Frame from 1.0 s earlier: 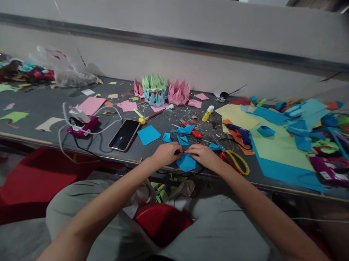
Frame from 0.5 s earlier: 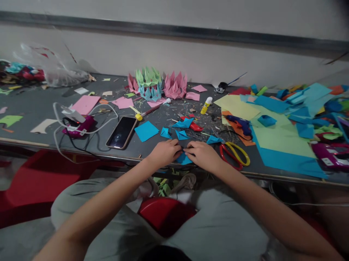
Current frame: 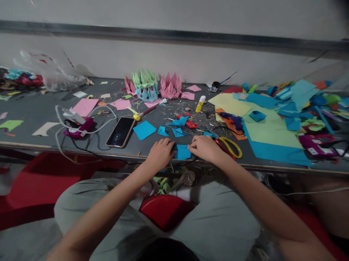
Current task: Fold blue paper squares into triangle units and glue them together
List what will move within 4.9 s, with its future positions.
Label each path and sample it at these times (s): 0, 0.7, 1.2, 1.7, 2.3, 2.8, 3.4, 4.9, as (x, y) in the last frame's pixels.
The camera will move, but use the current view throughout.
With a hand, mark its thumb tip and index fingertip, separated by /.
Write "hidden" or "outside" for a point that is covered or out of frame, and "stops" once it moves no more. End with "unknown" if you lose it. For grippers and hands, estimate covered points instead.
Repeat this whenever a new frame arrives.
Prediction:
blue folded paper unit: (183, 152) (180, 155) (180, 155) (179, 155) (178, 150) (179, 149) (181, 150) (175, 148)
left hand: (175, 152)/(175, 144) (172, 152)/(169, 151) (174, 152)/(173, 154) (172, 155)/(172, 155) (172, 159)/(172, 155) (174, 157)/(176, 157) (175, 151)/(176, 154) (173, 167)/(177, 155)
right hand: (189, 146)/(190, 150) (184, 149)/(178, 149) (183, 149)/(175, 147) (182, 150)/(174, 145) (181, 146)/(174, 141) (180, 145)/(174, 140) (179, 145)/(175, 142) (184, 155)/(180, 154)

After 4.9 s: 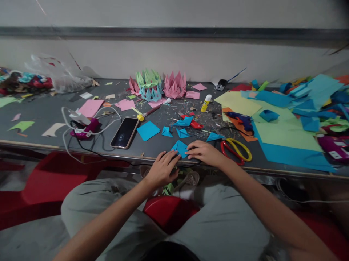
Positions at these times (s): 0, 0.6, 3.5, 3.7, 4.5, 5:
left hand: (177, 169)/(181, 157) (178, 171)/(183, 159) (179, 164)/(181, 156) (178, 164)/(181, 157) (179, 166)/(182, 157) (177, 152)/(172, 146)

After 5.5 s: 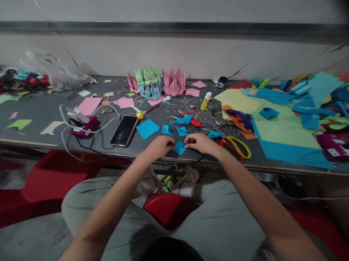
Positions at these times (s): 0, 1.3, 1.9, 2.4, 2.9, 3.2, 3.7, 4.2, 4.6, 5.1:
blue folded paper unit: (180, 147) (182, 150) (179, 154) (180, 156) (179, 156) (179, 156) (179, 156) (179, 156) (176, 152) (174, 128)
left hand: (173, 147)/(174, 147) (184, 172)/(182, 151) (175, 158)/(177, 158) (174, 159)/(178, 159) (175, 155)/(176, 157) (175, 154)/(175, 155) (177, 154)/(174, 153) (177, 161)/(179, 153) (171, 154)/(175, 150) (152, 131)/(146, 125)
right hand: (185, 147)/(184, 146) (184, 164)/(183, 149) (181, 157)/(180, 156) (183, 158)/(181, 158) (182, 155)/(182, 157) (182, 154)/(184, 156) (181, 154)/(184, 156) (182, 150)/(184, 153) (184, 149)/(185, 152) (184, 145)/(184, 150)

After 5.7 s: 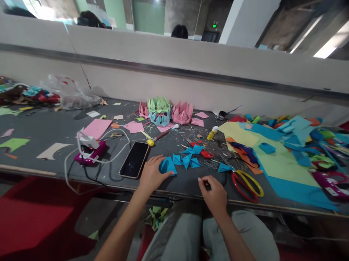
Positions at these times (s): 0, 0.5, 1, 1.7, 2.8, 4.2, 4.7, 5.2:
blue paper square: (167, 166) (169, 170) (170, 168) (203, 182) (206, 181) (208, 178) stops
left hand: (171, 170)/(166, 159) (168, 168)/(166, 159) (163, 160)/(161, 160) (199, 172)/(194, 168) (207, 182)/(201, 166) (203, 177)/(197, 179) stops
right hand: (200, 179)/(202, 184) (202, 178)/(203, 184) (203, 177)/(202, 183) (210, 185)/(203, 176) (210, 181)/(207, 180) (213, 175)/(210, 174) stops

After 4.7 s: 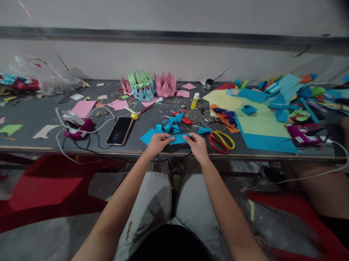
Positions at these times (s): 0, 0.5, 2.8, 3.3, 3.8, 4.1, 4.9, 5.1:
blue paper square: (178, 138) (179, 138) (174, 138) (171, 133) (172, 137) (173, 141) (176, 150) (175, 153)
left hand: (176, 137)/(171, 143) (175, 137)/(170, 142) (170, 143)/(169, 138) (167, 137)/(167, 139) (165, 139)/(166, 140) (166, 142)/(167, 144) (173, 150)/(173, 153) (172, 153)/(170, 156)

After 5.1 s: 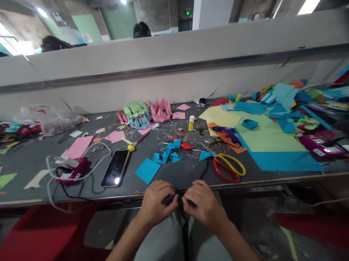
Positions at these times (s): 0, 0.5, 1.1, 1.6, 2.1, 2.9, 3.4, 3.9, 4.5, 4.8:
blue paper square: (180, 196) (182, 199) (189, 196) (190, 199) (179, 177) (184, 177) stops
left hand: (176, 196)/(175, 199) (178, 200)/(180, 203) (184, 198)/(186, 194) (188, 200)/(189, 201) (173, 179)/(172, 174) (176, 172)/(177, 175) (179, 173)/(178, 172) (181, 177)/(183, 175) (181, 178)/(183, 175) (180, 179)/(183, 177)
right hand: (186, 195)/(186, 202) (187, 201)/(187, 207) (196, 196)/(195, 200) (194, 196)/(191, 198) (187, 184)/(185, 185) (188, 170)/(192, 180) (187, 172)/(187, 172) (189, 169)/(188, 168) (189, 176)/(182, 173) (189, 176)/(182, 173)

